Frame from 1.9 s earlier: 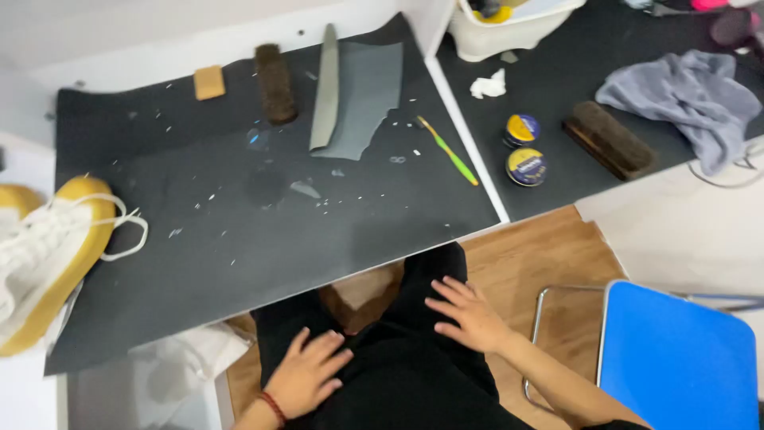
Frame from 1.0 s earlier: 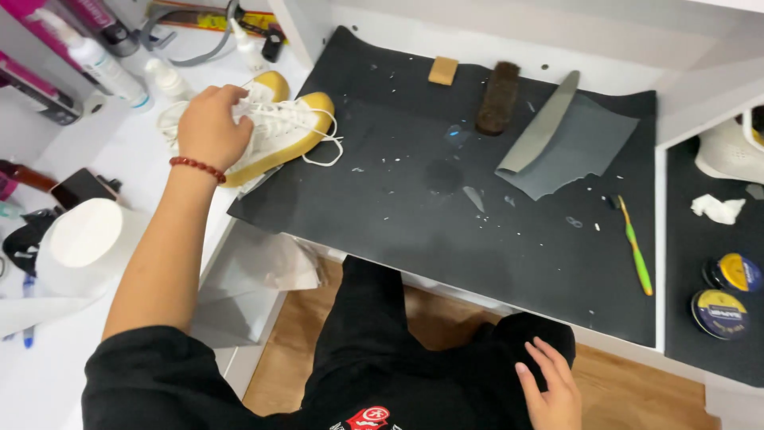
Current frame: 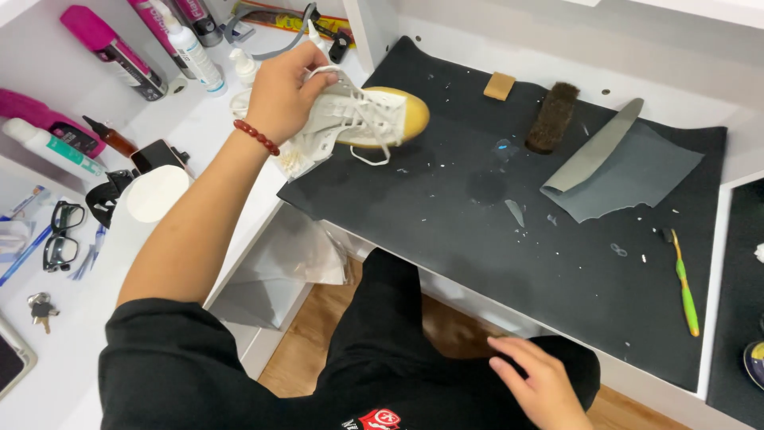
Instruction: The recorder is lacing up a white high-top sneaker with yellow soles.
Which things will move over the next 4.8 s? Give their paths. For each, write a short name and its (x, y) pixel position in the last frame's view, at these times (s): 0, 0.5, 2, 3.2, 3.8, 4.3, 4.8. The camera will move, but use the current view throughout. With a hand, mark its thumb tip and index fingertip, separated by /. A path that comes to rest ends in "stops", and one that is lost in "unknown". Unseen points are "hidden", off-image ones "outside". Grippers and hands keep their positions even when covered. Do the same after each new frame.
white high-top sneaker with yellow sole: (344, 122) (448, 238) (489, 341) (503, 303) (482, 244) (507, 259) (501, 262)
white shoelace: (364, 125) (455, 254) (487, 371) (501, 340) (554, 327) (586, 337) (570, 337)
left hand: (328, 75)/(318, 67) (481, 174)/(480, 157) (461, 318)/(501, 317) (469, 260)/(515, 271) (453, 217)/(478, 212) (497, 244)/(491, 225) (518, 220)/(523, 195)
right hand: (493, 362)/(492, 341) (473, 320)/(515, 251) (527, 371)/(527, 359) (535, 362)/(559, 319) outside outside outside

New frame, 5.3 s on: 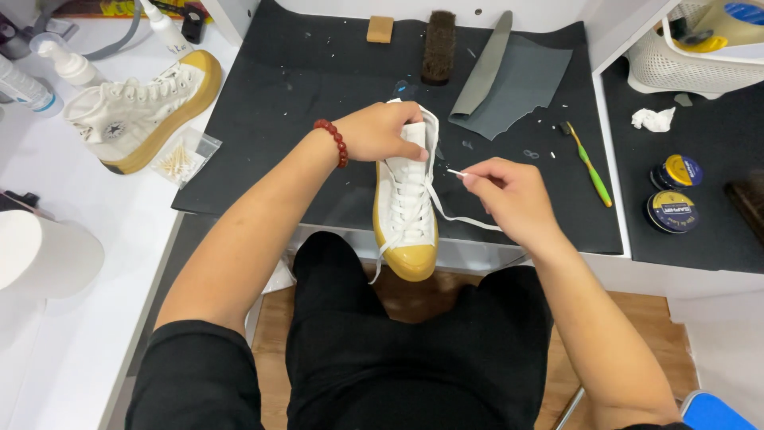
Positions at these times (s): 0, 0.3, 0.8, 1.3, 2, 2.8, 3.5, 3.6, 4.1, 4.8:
white high-top sneaker with yellow sole: (407, 193) (406, 192) (404, 192) (403, 195) (403, 195) (397, 191) (403, 191) (401, 189) (403, 192) (387, 185)
white shoelace: (439, 205) (429, 191) (422, 192) (415, 194) (413, 192) (404, 184) (408, 185) (407, 183) (406, 185) (384, 165)
left hand: (424, 148)/(414, 138) (416, 154)/(418, 144) (402, 165)/(418, 144) (401, 165)/(412, 133) (398, 176)/(398, 164) (392, 172)/(394, 160) (392, 176)/(395, 169) (391, 175)/(392, 169) (396, 180)/(396, 169) (272, 193)/(266, 184)
right hand: (466, 181)/(462, 180) (440, 172)/(438, 173) (420, 177)/(424, 171) (422, 176)/(422, 167) (423, 170)/(433, 139) (414, 162)/(421, 136) (420, 169)/(424, 143) (423, 172)/(427, 146) (417, 169)/(425, 131) (445, 172)/(428, 120)

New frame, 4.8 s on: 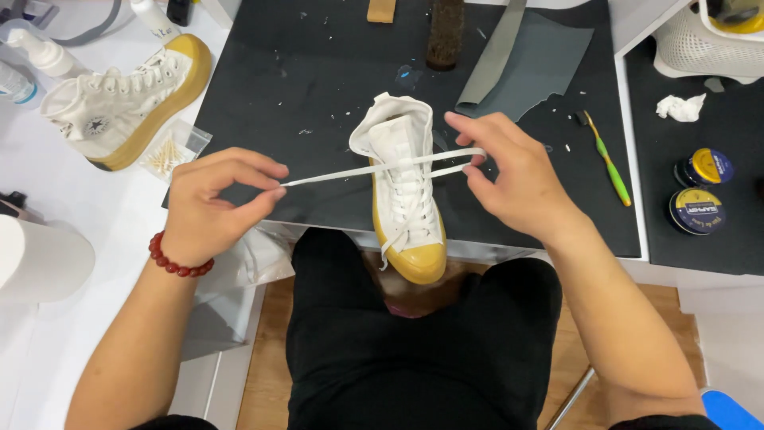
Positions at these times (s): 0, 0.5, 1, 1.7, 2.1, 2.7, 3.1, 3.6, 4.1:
white high-top sneaker with yellow sole: (403, 189) (403, 189) (403, 189) (422, 190) (421, 189) (417, 191) (423, 188) (418, 183) (425, 196)
white shoelace: (400, 167) (365, 172) (346, 181) (423, 201) (424, 189) (420, 191) (427, 182) (428, 173) (437, 183)
left hand: (281, 197)/(274, 187) (157, 204)/(143, 212) (48, 254)/(33, 263) (418, 182)/(415, 165) (414, 174)/(410, 173) (406, 168)/(405, 161) (410, 180)/(407, 155) (399, 169)/(410, 139) (387, 189)/(378, 160)
right hand: (466, 174)/(449, 119) (438, 174)/(427, 110) (445, 175)/(438, 142) (444, 179)/(448, 173) (445, 170)/(449, 172) (441, 179)/(442, 174) (461, 177)/(454, 175) (474, 158)/(488, 156) (489, 175)/(496, 117)

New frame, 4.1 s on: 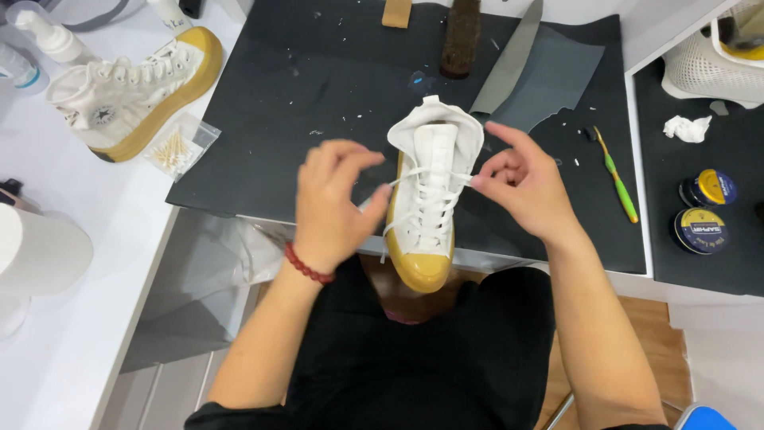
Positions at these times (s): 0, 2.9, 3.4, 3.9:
white shoelace: (434, 185) (463, 218) (453, 196) (489, 165)
left hand: (385, 190)/(378, 160) (535, 320)/(547, 304) (520, 335)/(568, 314) (406, 185)/(410, 173)
right hand: (485, 179)/(494, 121) (234, 106)/(225, 87) unknown

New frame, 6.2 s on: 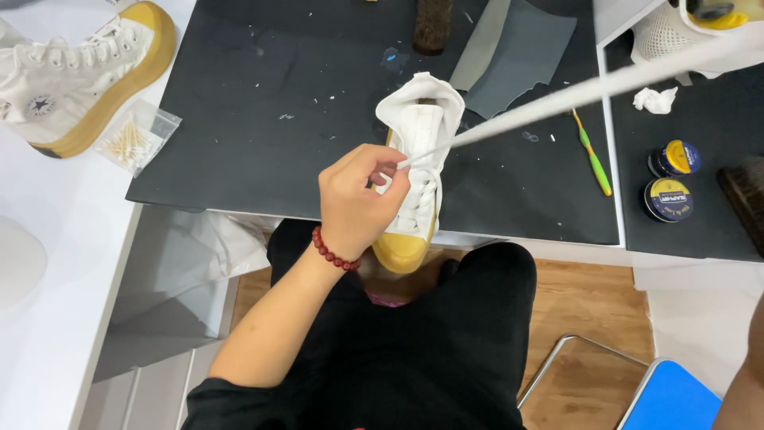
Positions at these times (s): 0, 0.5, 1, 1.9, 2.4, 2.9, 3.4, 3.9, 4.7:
white shoelace: (460, 141) (444, 159) (472, 222) (430, 196) (421, 196) (423, 197) (420, 194) (414, 192) (411, 182)
left hand: (405, 167)/(401, 159) (377, 150)/(375, 140) (409, 151)/(414, 129) (431, 150)/(425, 133) (418, 163)/(423, 145) (417, 170)/(430, 135) (413, 170)/(426, 141) (413, 167)/(424, 136) (403, 172)/(403, 162)

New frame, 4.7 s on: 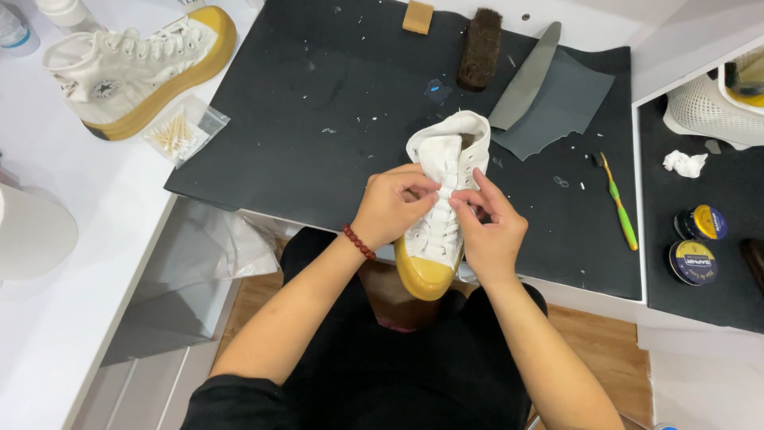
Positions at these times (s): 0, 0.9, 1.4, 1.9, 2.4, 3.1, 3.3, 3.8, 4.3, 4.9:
white shoelace: (442, 209) (437, 198) (403, 204) (398, 199) (444, 215) (436, 204) (439, 205) (447, 217) stops
left hand: (435, 198)/(436, 189) (306, 190)/(304, 187) (193, 220)/(188, 224) (215, 212)/(206, 210) (433, 204)/(435, 192) (387, 201)/(393, 194) (386, 200)/(390, 192) (420, 189)/(427, 186) (438, 195)/(427, 197) (430, 189)/(427, 198)
right hand: (454, 205)/(475, 173) (503, 226)/(490, 190) (478, 201)/(450, 166) (460, 184)/(425, 156) (493, 194)/(455, 170) (491, 205)/(465, 180) (484, 211)/(475, 199) (469, 203)/(477, 202) (481, 197)/(480, 202) (469, 203)/(469, 202)

